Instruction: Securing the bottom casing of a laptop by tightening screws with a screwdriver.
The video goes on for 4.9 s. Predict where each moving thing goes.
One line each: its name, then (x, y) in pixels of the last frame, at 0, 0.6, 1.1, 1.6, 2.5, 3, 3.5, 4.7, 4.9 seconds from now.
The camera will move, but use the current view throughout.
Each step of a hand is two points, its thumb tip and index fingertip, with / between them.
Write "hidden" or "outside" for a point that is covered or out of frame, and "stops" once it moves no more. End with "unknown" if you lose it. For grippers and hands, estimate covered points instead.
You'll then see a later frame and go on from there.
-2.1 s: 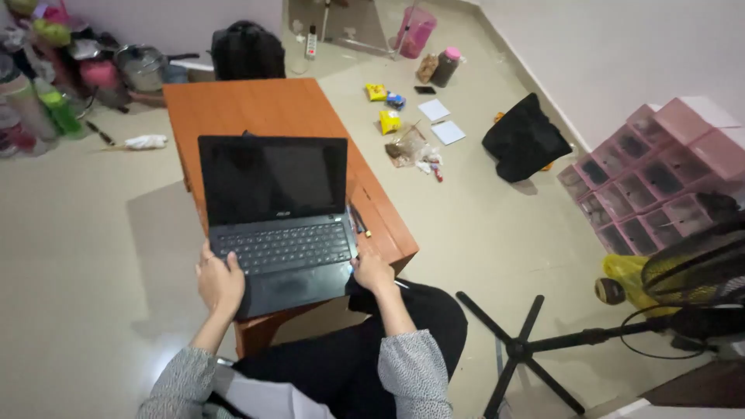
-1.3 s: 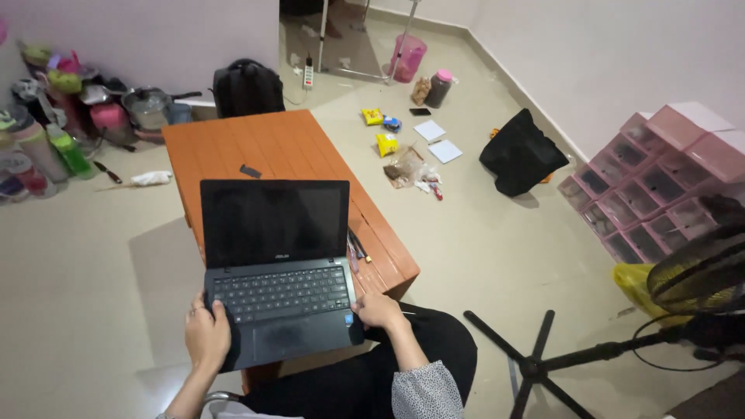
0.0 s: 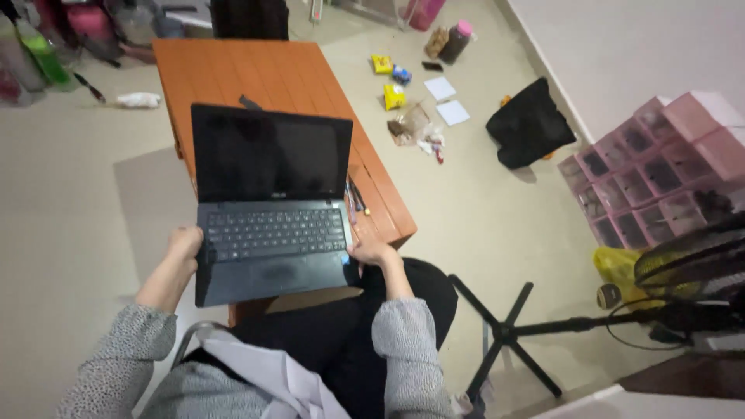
small screwdriver with clear purple handle: hidden (398, 259) hidden hidden hidden hidden hidden (371, 246) (369, 244)
left hand: (201, 225)/(191, 224) (241, 219)/(235, 203) (241, 227)/(222, 203) (229, 225)/(210, 206) (215, 223)/(198, 208) (212, 223)/(199, 211) (218, 202)/(204, 209) (215, 216)/(208, 216) (221, 205)/(198, 205)
right hand: (351, 244)/(358, 246) (346, 248)/(356, 242) (340, 225)/(331, 200) (342, 228)/(331, 201) (348, 219)/(339, 204) (351, 217)/(339, 204) (347, 224)/(340, 205) (339, 229)/(340, 204) (338, 228)/(330, 201)

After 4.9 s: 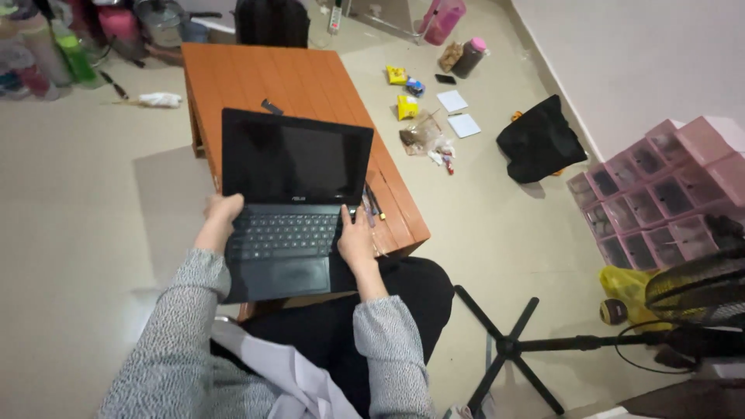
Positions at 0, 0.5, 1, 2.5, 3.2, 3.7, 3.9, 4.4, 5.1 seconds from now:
small screwdriver with clear purple handle: (380, 251) (378, 253) (375, 249) (355, 247) (360, 258) (379, 267) (378, 269) (378, 270) hidden
left hand: (238, 202)/(215, 200) (251, 204)/(223, 197) (249, 200)/(220, 192) (253, 201)/(221, 196) (249, 205)/(213, 191) (254, 276)/(231, 246) (253, 278)/(234, 249) (248, 276)/(225, 240) (241, 277)/(207, 248)
right hand: (350, 233)/(345, 206) (345, 235)/(339, 208) (342, 237)/(338, 208) (330, 238)/(320, 207) (326, 236)/(320, 211) (348, 255)/(356, 228) (346, 261)/(355, 234) (346, 257)/(353, 234) (345, 262)/(343, 234)

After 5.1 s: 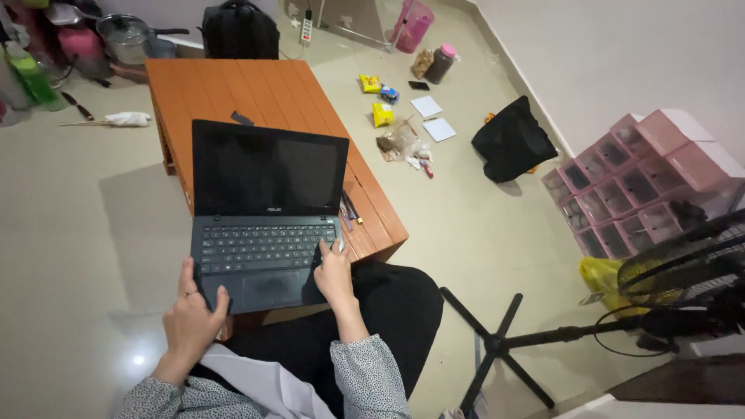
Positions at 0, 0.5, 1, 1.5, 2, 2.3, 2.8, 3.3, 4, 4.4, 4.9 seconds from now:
black ASUS laptop: (268, 216) (264, 217) (258, 222) (256, 208) (253, 223) (262, 225) (257, 216) (246, 223) (256, 218) (252, 219) (255, 229)
small screwdriver with clear purple handle: hidden hidden hidden hidden (267, 353) (270, 347) (276, 327) hidden hidden hidden hidden
left hand: (219, 288)/(180, 261) (217, 293)/(176, 267) (208, 296)/(170, 269) (203, 292)/(178, 266) (177, 295)/(163, 285) unknown
right hand: (326, 265)/(322, 237) (334, 265)/(328, 234) (370, 180)/(396, 147) (288, 275)/(293, 279) (211, 353)/(209, 310) (213, 341)/(209, 300) (221, 333)/(224, 281) (203, 342)/(202, 292) (323, 253)/(331, 227) (321, 241)/(324, 223) (325, 245)/(326, 230)

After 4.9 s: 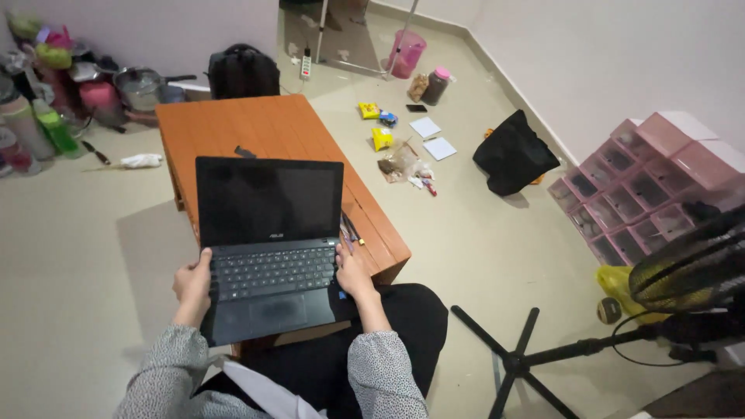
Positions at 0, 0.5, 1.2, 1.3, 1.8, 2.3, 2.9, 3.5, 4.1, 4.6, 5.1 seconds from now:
black ASUS laptop: (271, 247) (271, 245) (281, 247) (281, 245) (280, 248) (269, 253) (277, 250) (279, 251) (276, 280) (273, 297) (278, 288)
small screwdriver with clear purple handle: hidden hidden hidden hidden hidden (321, 311) (326, 309) (321, 317) (324, 333) (321, 345) (333, 344)
left hand: (207, 250)/(197, 265) (208, 246)/(196, 264) (211, 237)/(201, 262) (210, 239)/(200, 262) (210, 242)/(207, 262) (202, 249)/(200, 262) (202, 208)/(187, 219) (296, 175)/(282, 180) (290, 311)/(297, 290) (277, 342)/(299, 307) (284, 322)/(309, 289)
right hand: (336, 259)/(337, 245) (341, 258)/(338, 249) (339, 258)/(339, 250) (341, 258)/(341, 250) (338, 262)/(344, 247) (276, 328)/(265, 292) (286, 329)/(269, 295) (269, 328)/(272, 333) (264, 351)/(274, 356) (272, 369)/(281, 378) (288, 362)/(296, 373)

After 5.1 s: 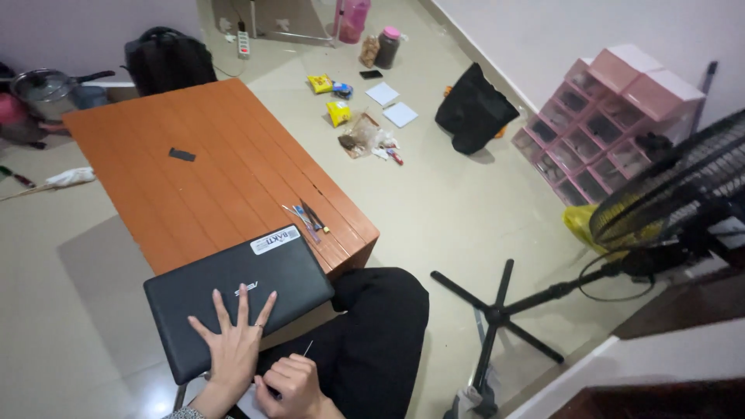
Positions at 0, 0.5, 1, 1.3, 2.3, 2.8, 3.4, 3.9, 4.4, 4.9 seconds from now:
black ASUS laptop: (239, 300) (239, 312) (258, 283) (236, 266) (213, 265) (235, 250) (236, 259) (238, 247) (242, 237) (242, 237)
small screwdriver with clear purple handle: (306, 350) (316, 304) (327, 252) (335, 214) (369, 215) (386, 214) (379, 223) (366, 222) (351, 232) (350, 239)
left hand: (254, 334)/(272, 295) (254, 340)/(269, 303) (266, 315)/(282, 273) (246, 281)/(261, 251) (180, 279)/(187, 283) (203, 270)/(206, 267) (208, 284)/(191, 292) (210, 264)/(184, 277) (230, 228)/(211, 243) (332, 200)/(325, 199)
right hand: (259, 381)/(271, 390) (287, 212)/(280, 172) (286, 123)/(237, 62) (331, 194)/(319, 176) (376, 205)/(362, 210) (393, 217)/(383, 214) (384, 233)/(379, 227) (371, 232)/(359, 224) (351, 247)/(347, 242) (347, 256)/(345, 246)

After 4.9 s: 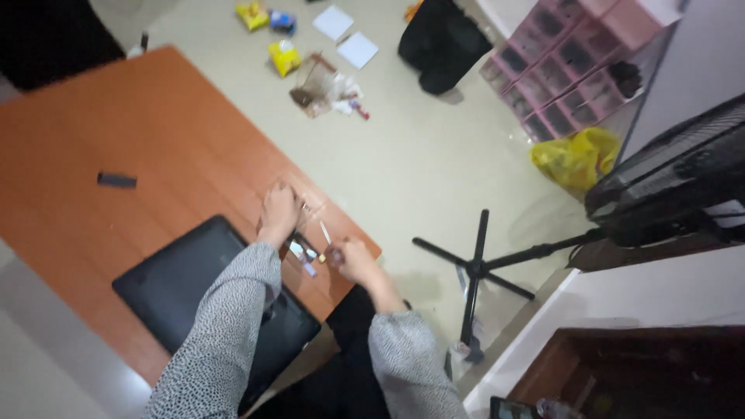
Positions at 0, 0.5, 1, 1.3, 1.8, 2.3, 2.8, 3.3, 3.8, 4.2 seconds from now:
small screwdriver with clear purple handle: (331, 243) (327, 250) (329, 253) (330, 244) (331, 255) (330, 245) (330, 244) (336, 255) (332, 254) (248, 297)
left hand: (302, 201)/(292, 200) (299, 204)/(294, 201) (298, 211)/(297, 207) (300, 215)/(298, 205) (305, 224)/(303, 214) (318, 220)/(311, 209) (270, 236)/(268, 225) (224, 296)/(222, 290) (229, 300)/(228, 295) (231, 294)/(229, 287)
right hand: (331, 265)/(327, 252) (343, 268)/(348, 246) (341, 267)/(347, 248) (338, 254)/(347, 238) (341, 254)/(348, 237) (331, 250)/(336, 234) (335, 258)/(343, 242) (348, 281)/(357, 258) (348, 276)/(351, 273) (301, 288)/(277, 277)

